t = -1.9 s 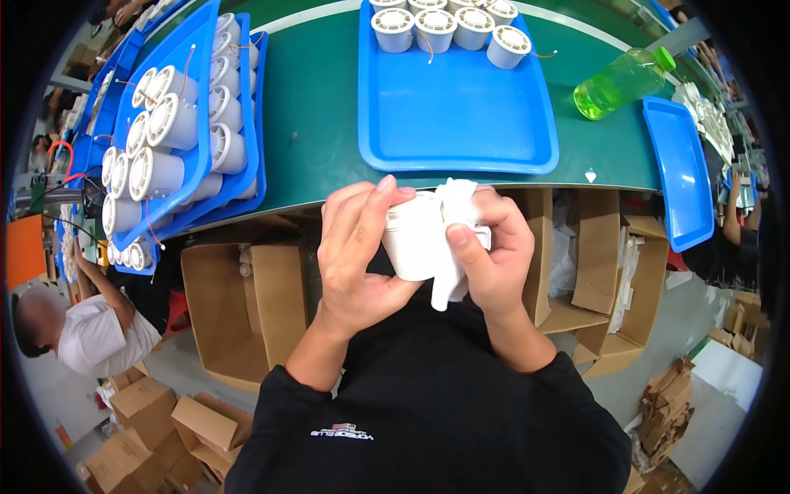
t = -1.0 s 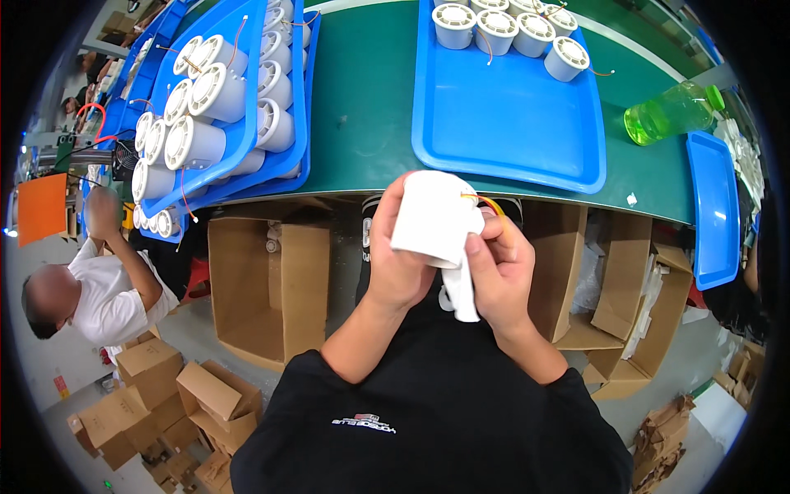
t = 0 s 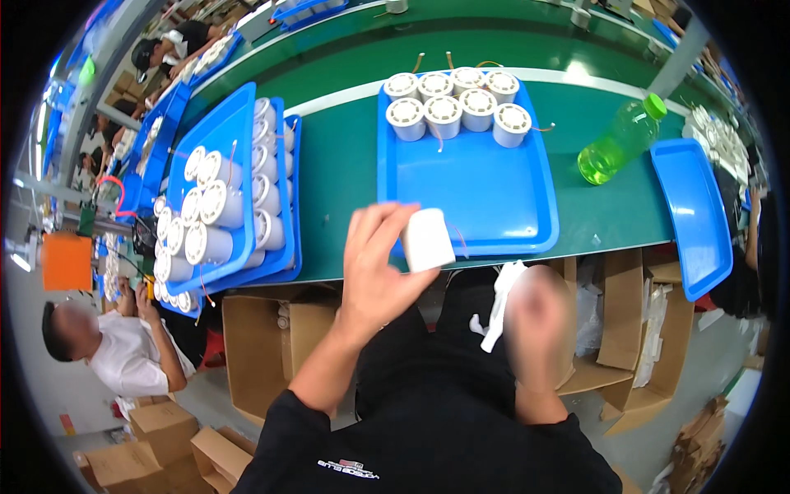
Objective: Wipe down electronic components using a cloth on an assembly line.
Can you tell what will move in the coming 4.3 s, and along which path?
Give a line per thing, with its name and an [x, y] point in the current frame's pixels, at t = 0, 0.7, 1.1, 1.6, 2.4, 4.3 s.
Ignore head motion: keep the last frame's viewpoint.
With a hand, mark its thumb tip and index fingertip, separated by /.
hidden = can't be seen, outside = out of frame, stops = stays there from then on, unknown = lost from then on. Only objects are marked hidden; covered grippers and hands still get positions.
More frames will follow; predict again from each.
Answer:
white wiping cloth: [504, 296] [546, 282] [558, 284] [545, 286] [474, 300] [338, 236]
white cylindrical wired component: [427, 240] [429, 177] [426, 151] [421, 154] [397, 155] [397, 155]
white cylindrical wired component: hidden hidden hidden hidden [183, 173] [303, 275]
left hand: [427, 250]/[412, 204] [433, 197]/[422, 156] [430, 168]/[421, 132] [406, 185]/[412, 157] [200, 164]/[190, 144] [325, 302]/[280, 269]
right hand: [505, 294]/[513, 292] [548, 283]/[557, 280] [558, 282]/[562, 280] [543, 296]/[549, 295] [479, 294]/[484, 289] [342, 261]/[337, 254]

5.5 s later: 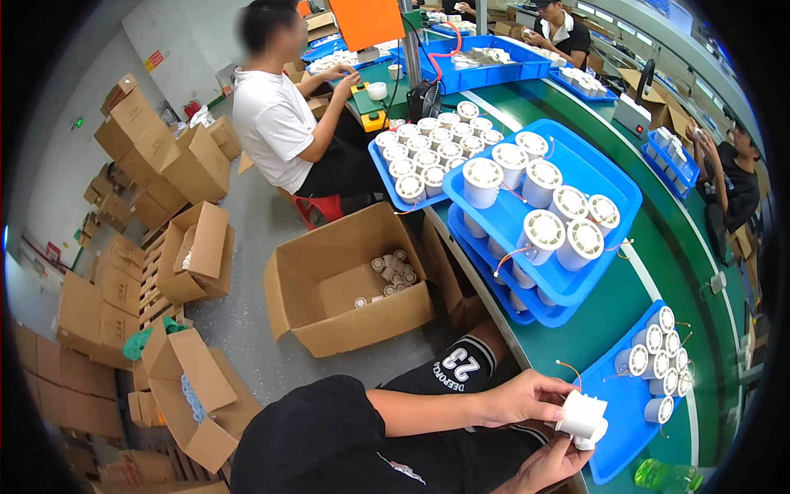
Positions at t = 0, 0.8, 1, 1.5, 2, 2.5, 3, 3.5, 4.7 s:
white wiping cloth: [591, 433] [616, 391] [612, 392] [588, 400] [607, 395] [582, 434] [602, 423] [617, 464] [596, 476]
white cylindrical wired component: [580, 414] [579, 402] [575, 405] [582, 377] [581, 389] [585, 403] [572, 419] [570, 408] [588, 379]
left hand: [559, 419]/[581, 393] [562, 383]/[573, 396] [561, 385]/[571, 399] [564, 392]/[573, 366] [563, 410]/[574, 370] [563, 416]/[577, 380] [556, 406]/[569, 403] [553, 412]/[565, 390] [568, 367]/[593, 395]
right hand: [569, 425]/[592, 416] [598, 399]/[614, 383] [599, 402]/[611, 384] [571, 407]/[581, 399] [585, 411]/[594, 399] [565, 428]/[585, 420] [587, 428]/[605, 410] [601, 467]/[621, 461] [605, 489]/[619, 478]

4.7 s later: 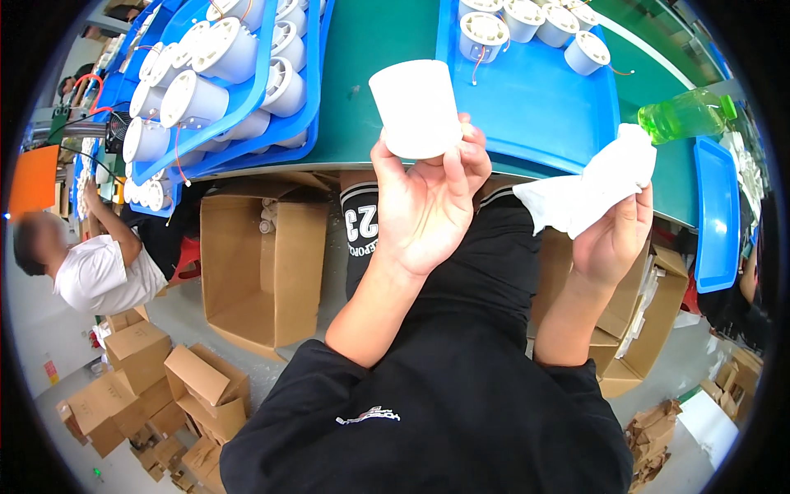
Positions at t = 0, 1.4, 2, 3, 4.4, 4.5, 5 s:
white wiping cloth: [599, 185] [643, 238] [636, 225] [631, 93] [609, 172] [695, 196] [628, 188]
white cylindrical wired component: [416, 109] [534, 54] [528, 46] stops
white cylindrical wired component: [237, 9] [237, 9] hidden hidden [488, 67] [501, 83] [542, 152]
left hand: [391, 125]/[463, 114] [528, 65]/[533, 41] [353, 1]/outside outside [499, 125]/[451, 57] [500, 124]/[462, 63] [508, 172]/[524, 161]
right hand: [629, 192]/[630, 165] [673, 253]/[668, 211] [660, 230]/[652, 189] [595, 107]/[620, 102] [641, 179]/[628, 140] [722, 239]/[703, 156] [633, 207]/[637, 189]

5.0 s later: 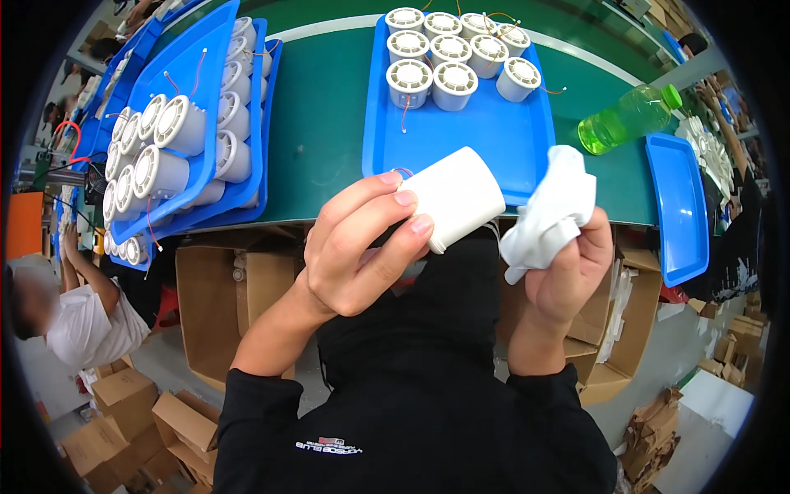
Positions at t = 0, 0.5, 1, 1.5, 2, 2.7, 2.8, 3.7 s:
white wiping cloth: [552, 212] [518, 264] [512, 303] [497, 273] [496, 251] [530, 235] [544, 237] [539, 206]
white cylindrical wired component: [452, 198] [468, 243] [473, 260] [465, 244] [438, 233] [443, 228] [448, 231] [482, 167]
left hand: [421, 221]/[426, 213] [422, 251]/[432, 245] [426, 289]/[438, 216] [435, 286]/[429, 203] [419, 267]/[407, 200] [416, 262]/[403, 223] [416, 263]/[424, 250] [451, 190]/[480, 157]
right hand: [558, 230]/[561, 211] [490, 282]/[500, 254] [473, 297]/[501, 279] [465, 276]/[492, 249] [515, 245]/[501, 215] [533, 250]/[541, 225] [551, 261]/[568, 228] [551, 197]/[559, 180]

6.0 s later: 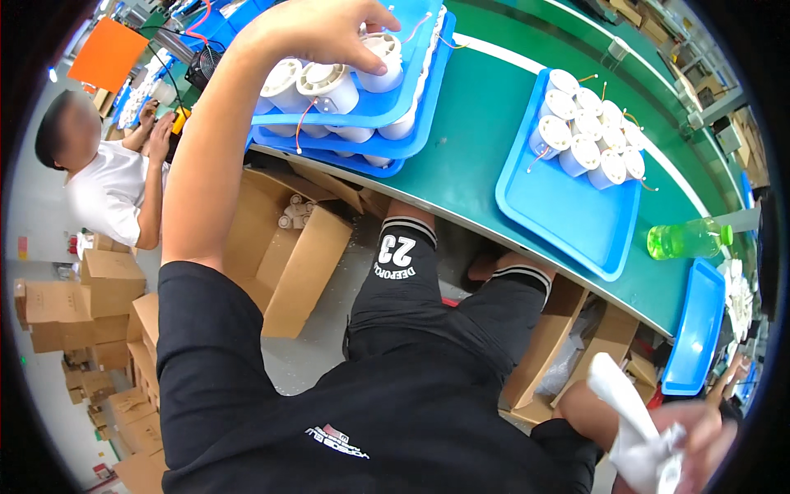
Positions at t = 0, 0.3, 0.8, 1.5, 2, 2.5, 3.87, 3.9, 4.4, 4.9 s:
white wiping cloth: hidden [607, 239] [574, 159] [575, 212] [557, 244] [570, 219] [576, 224] [570, 220] [571, 257] [571, 297]
white cylindrical wired component: [379, 62] [385, 17] [539, 155] [546, 212] [538, 218] [535, 236] [530, 222] [520, 219] [509, 249] [529, 242]
left hand: [385, 70]/[410, 24] [385, 27]/outside [541, 188]/[528, 123] [543, 240]/[536, 187] [533, 235]/[526, 191] [521, 215]/[537, 217] [500, 196]/[546, 209] [495, 196]/[538, 207] [504, 220]/[521, 227] [523, 253]/[525, 213]

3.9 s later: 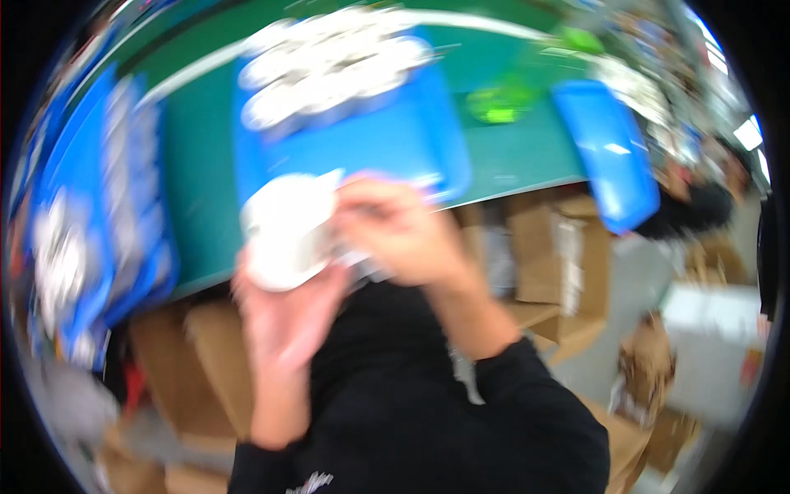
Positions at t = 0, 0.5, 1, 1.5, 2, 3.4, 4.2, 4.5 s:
white wiping cloth: [331, 191] [360, 232] [405, 258] [444, 242] [445, 235] [421, 295] [449, 281] [449, 282]
white cylindrical wired component: [288, 232] [313, 263] [310, 252] [310, 262] [333, 280] [380, 314] [210, 125] [198, 135]
left hand: [235, 245]/[290, 207] [263, 257]/[301, 233] [292, 286]/[278, 229] [306, 313]/[318, 314] [332, 327]/[339, 332] [356, 354]/[362, 349] [171, 166]/[234, 127] [171, 167]/[243, 120]
right hand: [336, 221]/[324, 212] [361, 228]/[346, 231] [418, 237]/[397, 222] [484, 227]/[465, 219] [486, 216]/[467, 209] [396, 269]/[389, 275] [460, 255]/[449, 259] [461, 254]/[449, 259]

